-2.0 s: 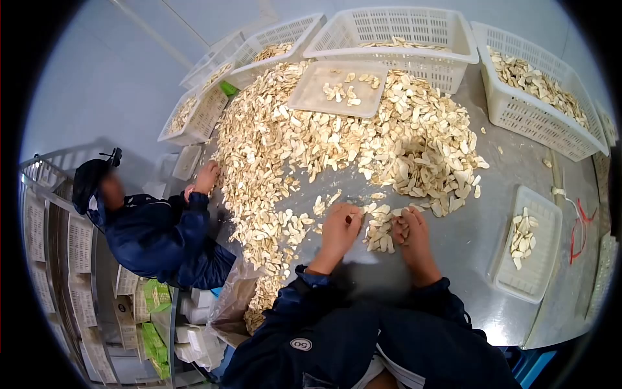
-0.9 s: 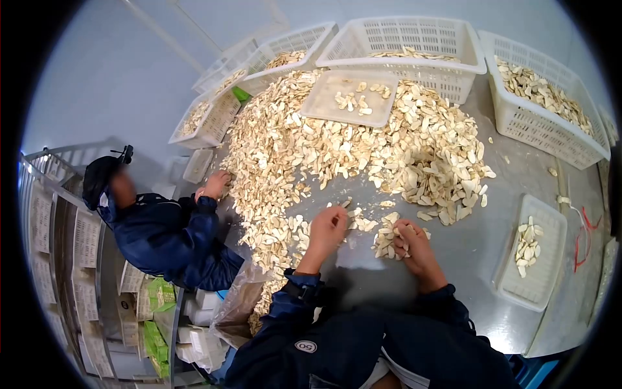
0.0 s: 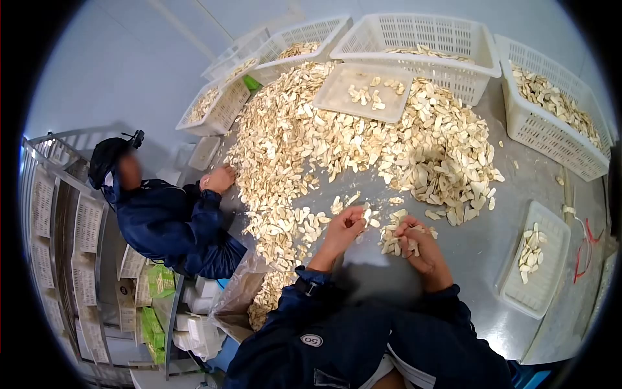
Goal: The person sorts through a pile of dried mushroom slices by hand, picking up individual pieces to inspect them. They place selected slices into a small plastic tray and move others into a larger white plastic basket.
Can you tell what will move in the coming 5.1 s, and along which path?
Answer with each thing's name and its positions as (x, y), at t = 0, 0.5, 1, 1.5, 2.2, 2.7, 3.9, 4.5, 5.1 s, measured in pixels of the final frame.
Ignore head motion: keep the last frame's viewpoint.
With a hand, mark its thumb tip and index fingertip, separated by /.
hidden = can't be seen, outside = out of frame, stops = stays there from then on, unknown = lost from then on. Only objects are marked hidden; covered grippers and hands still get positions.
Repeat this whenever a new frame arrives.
left hand: (364, 221)/(364, 210) (355, 228)/(355, 219) (371, 226)/(371, 223) (370, 223)/(368, 222) (395, 256)/(387, 252) (401, 250)/(404, 238) (375, 239)/(373, 229) (348, 222)/(349, 219) (350, 224)/(350, 220)
right hand: (407, 227)/(406, 221) (409, 224)/(404, 222) (409, 224)/(406, 220) (409, 224)/(405, 222) (419, 217)/(405, 221) stops

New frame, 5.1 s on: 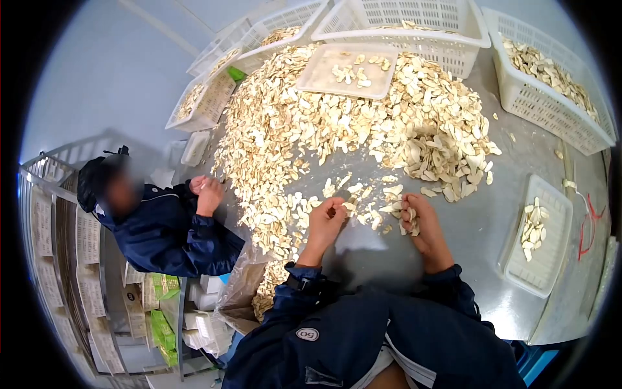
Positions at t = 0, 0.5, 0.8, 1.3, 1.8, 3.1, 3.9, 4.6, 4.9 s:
handful of dried mushroom slices: (412, 221) (413, 219) (421, 215) (422, 214) (422, 214) (407, 222) (421, 214) (432, 207) (432, 208)
long pale mushroom slice: hidden hidden hidden hidden (375, 203) (384, 197) (382, 193) hidden hidden
left hand: (342, 207)/(342, 202) (367, 222)/(367, 216) (377, 204)/(380, 196) (361, 196)/(365, 189) (356, 203)/(363, 196) (379, 210)/(379, 205) (365, 195)/(374, 192) (399, 218)/(398, 212) (400, 227)/(397, 216)
right hand: (410, 197)/(404, 198) (412, 196)/(406, 196) (425, 192)/(420, 191) (424, 192)/(420, 192) (424, 192)/(420, 191) (400, 205)/(395, 205) (397, 208)/(393, 208) (444, 189)/(440, 188) (443, 189)/(440, 188)

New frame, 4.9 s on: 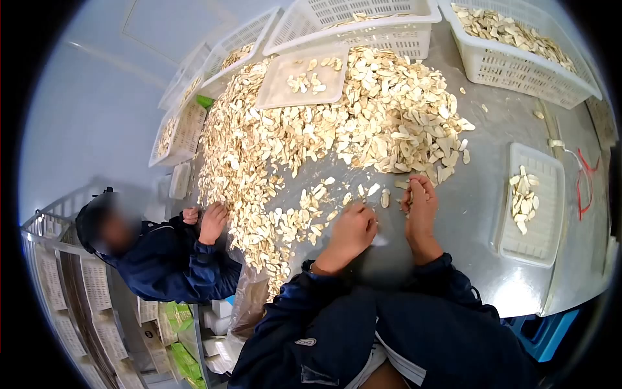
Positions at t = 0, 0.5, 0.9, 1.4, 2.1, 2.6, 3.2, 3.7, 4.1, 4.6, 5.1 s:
handful of dried mushroom slices: (406, 201) (405, 201) (405, 201) (405, 200) (391, 212) (402, 202) (398, 206) (398, 208) (396, 209) stops
left hand: (378, 226)/(373, 215) (382, 203)/(382, 196) (374, 210)/(372, 210) (332, 153)/(330, 149) (362, 197)/(362, 190) (367, 199)/(362, 186) (349, 189)/(344, 177) (310, 193)/(309, 187) (318, 191)/(317, 186) (316, 179)/(318, 175) (333, 176)/(329, 163)
right hand: (414, 180)/(411, 179) (411, 180)/(408, 179) (411, 180)/(408, 179) (410, 181)/(407, 180) (384, 195)/(381, 193) (404, 181)/(397, 180) (401, 182)/(392, 183) (398, 184)/(391, 185) (396, 185)/(391, 186) (395, 188)/(390, 189) (393, 188)/(388, 190)

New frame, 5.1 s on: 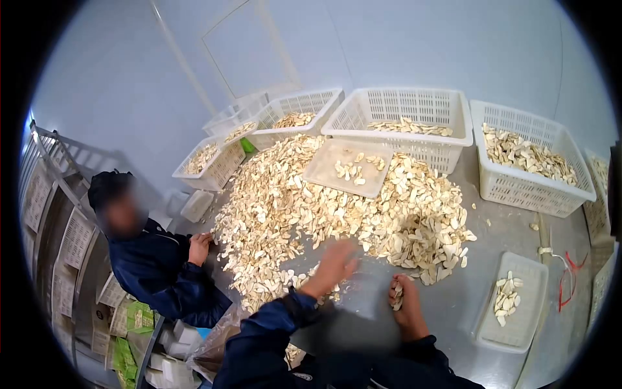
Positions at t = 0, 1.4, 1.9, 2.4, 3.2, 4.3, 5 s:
handful of dried mushroom slices: (397, 295) (517, 297) hidden hidden hidden hidden hidden
small heap of dried mushroom slices: hidden hidden hidden hidden (362, 256) (333, 263) (333, 263)
left hand: (355, 257)/(355, 245) (309, 314)/(308, 309) (267, 302)/(266, 299) (283, 297)/(281, 290) (345, 312)/(352, 311) (333, 298)/(338, 288) (330, 296)/(337, 288)
right hand: (401, 277)/(396, 277) (517, 284)/(520, 279) (500, 286)/(505, 283) (491, 271)/(504, 255) (356, 256)/(364, 241) (348, 287)/(348, 288) (342, 300)/(341, 297)

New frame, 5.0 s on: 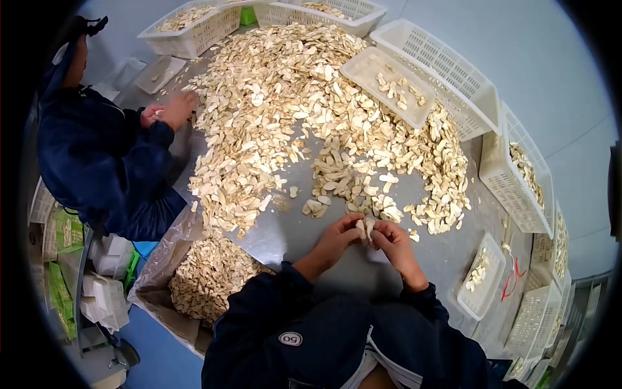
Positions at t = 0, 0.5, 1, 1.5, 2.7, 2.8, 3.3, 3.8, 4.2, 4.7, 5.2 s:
dried mushroom slice: (366, 230) (371, 235) (369, 237) (368, 234) (356, 248) (354, 250) (354, 246) (359, 246) stops
left hand: (360, 227)/(364, 217) (365, 233)/(370, 223) (365, 238)/(370, 226) (365, 236)/(369, 231) (366, 236)/(370, 239) (366, 238)/(370, 241) (364, 229)/(372, 237) (365, 235)/(370, 240) stops
right hand: (372, 234)/(370, 229) (377, 236)/(370, 221) (374, 239)/(367, 224) (372, 239)/(371, 225) (397, 216)/(397, 211) (395, 217)/(394, 213) (394, 221)/(387, 221) (395, 219)/(395, 215) (396, 224)/(396, 220) (399, 216)/(400, 212) (404, 215)/(402, 211)

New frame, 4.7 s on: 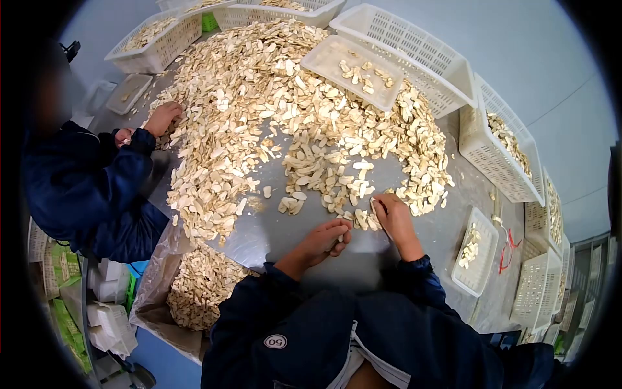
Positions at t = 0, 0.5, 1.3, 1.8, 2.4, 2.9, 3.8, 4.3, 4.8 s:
dried mushroom slice: (340, 238) (340, 239) (340, 236) (337, 242) (335, 242) (333, 241) (330, 234) (328, 230) (339, 263)
small oval mushroom slice: hidden hidden hidden hidden (360, 216) (360, 215) (377, 206) hidden hidden
left hand: (345, 228)/(351, 228) (345, 227)/(350, 228) (342, 223)/(350, 228) (345, 224)/(349, 232) (345, 227)/(347, 234) (341, 222)/(351, 229) (340, 219)/(347, 225) (328, 211)/(340, 221) (354, 250)/(351, 263)
right hand: (377, 203)/(378, 198) (382, 201)/(380, 197) (375, 222)/(373, 214) (379, 226)/(377, 210) (371, 233)/(375, 228) (361, 223)/(362, 205) (378, 214)/(375, 205) (368, 241)/(363, 235) (360, 225)/(362, 211)

